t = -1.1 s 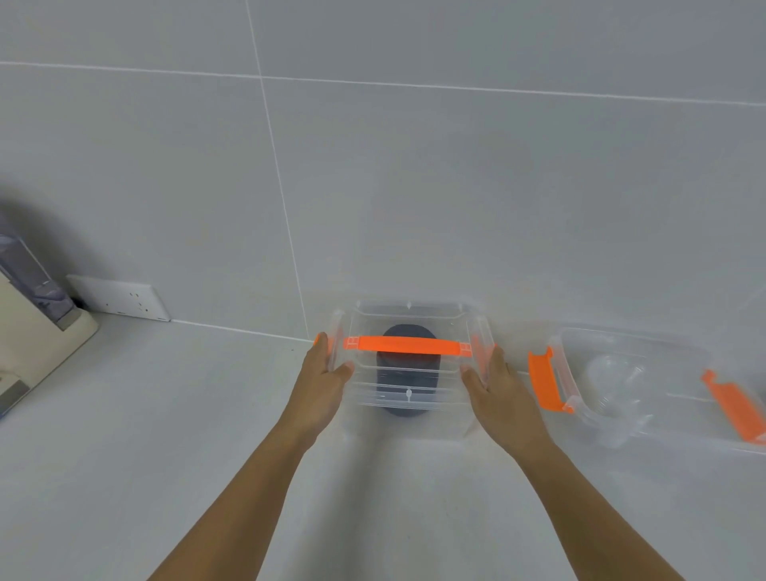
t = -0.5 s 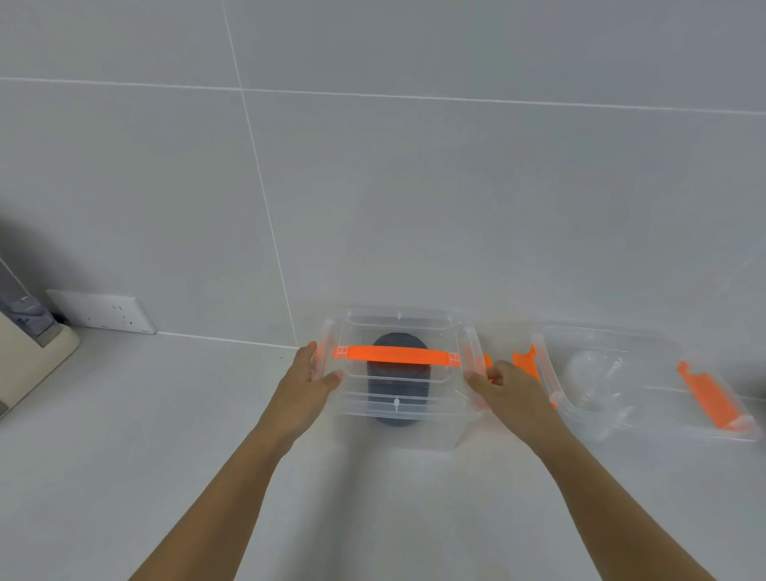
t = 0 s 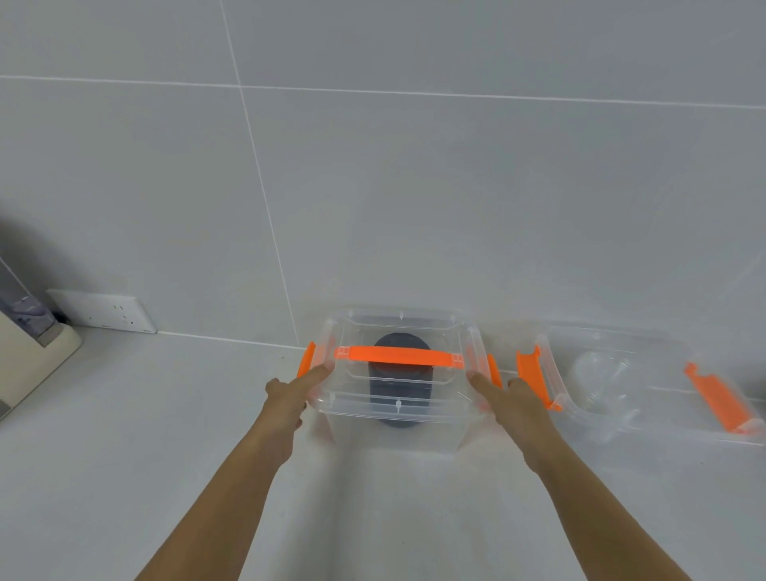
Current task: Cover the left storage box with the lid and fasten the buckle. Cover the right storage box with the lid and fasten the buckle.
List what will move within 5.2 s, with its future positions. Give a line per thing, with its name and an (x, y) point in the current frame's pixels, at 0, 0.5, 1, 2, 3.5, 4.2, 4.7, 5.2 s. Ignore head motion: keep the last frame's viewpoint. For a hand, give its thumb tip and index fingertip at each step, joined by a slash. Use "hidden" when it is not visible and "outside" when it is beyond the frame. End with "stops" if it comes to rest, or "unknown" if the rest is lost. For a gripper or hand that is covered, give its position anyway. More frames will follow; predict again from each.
left hand: (329, 360)/(294, 377) (328, 362)/(316, 365) (325, 359)/(320, 368) (328, 359)/(314, 374) outside outside outside outside/(687, 550)
right hand: (468, 369)/(476, 391) (470, 371)/(483, 393) (475, 368)/(486, 384) (473, 362)/(495, 380) outside outside outside outside

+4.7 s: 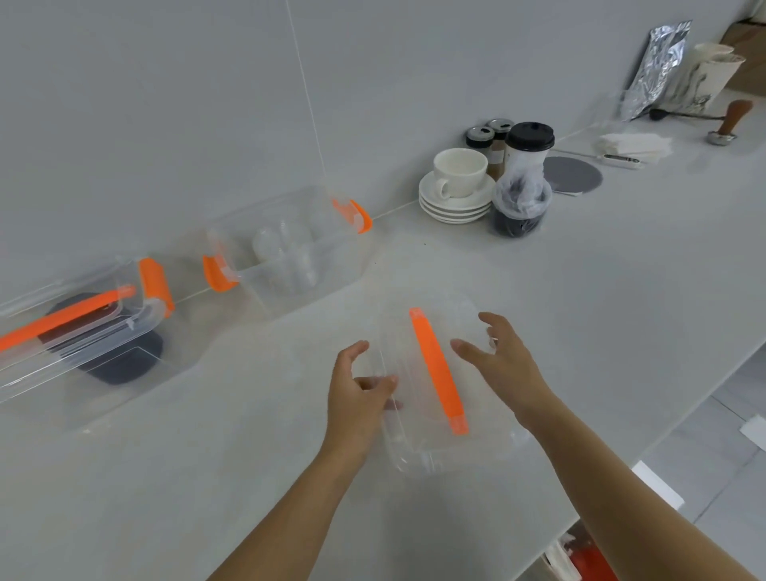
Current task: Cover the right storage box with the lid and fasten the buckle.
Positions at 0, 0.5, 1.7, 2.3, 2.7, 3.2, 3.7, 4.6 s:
clear lid with orange handle: (440, 375) (344, 321) (263, 269) (265, 201) (270, 206) (278, 215) (281, 221) (281, 221)
left hand: (393, 376)/(369, 341) (293, 327)/(265, 318) (214, 307)/(215, 299) (210, 216)/(172, 199) (218, 227)/(185, 215) (225, 239)/(211, 223) (223, 245)/(222, 229) (234, 251)/(219, 258)
right hand: (451, 337)/(476, 308) (447, 280)/(436, 296) (360, 227)/(349, 227) (340, 197)/(351, 174) (336, 199)/(347, 182) (342, 204)/(341, 186) (344, 209)/(339, 203) (343, 211)/(352, 219)

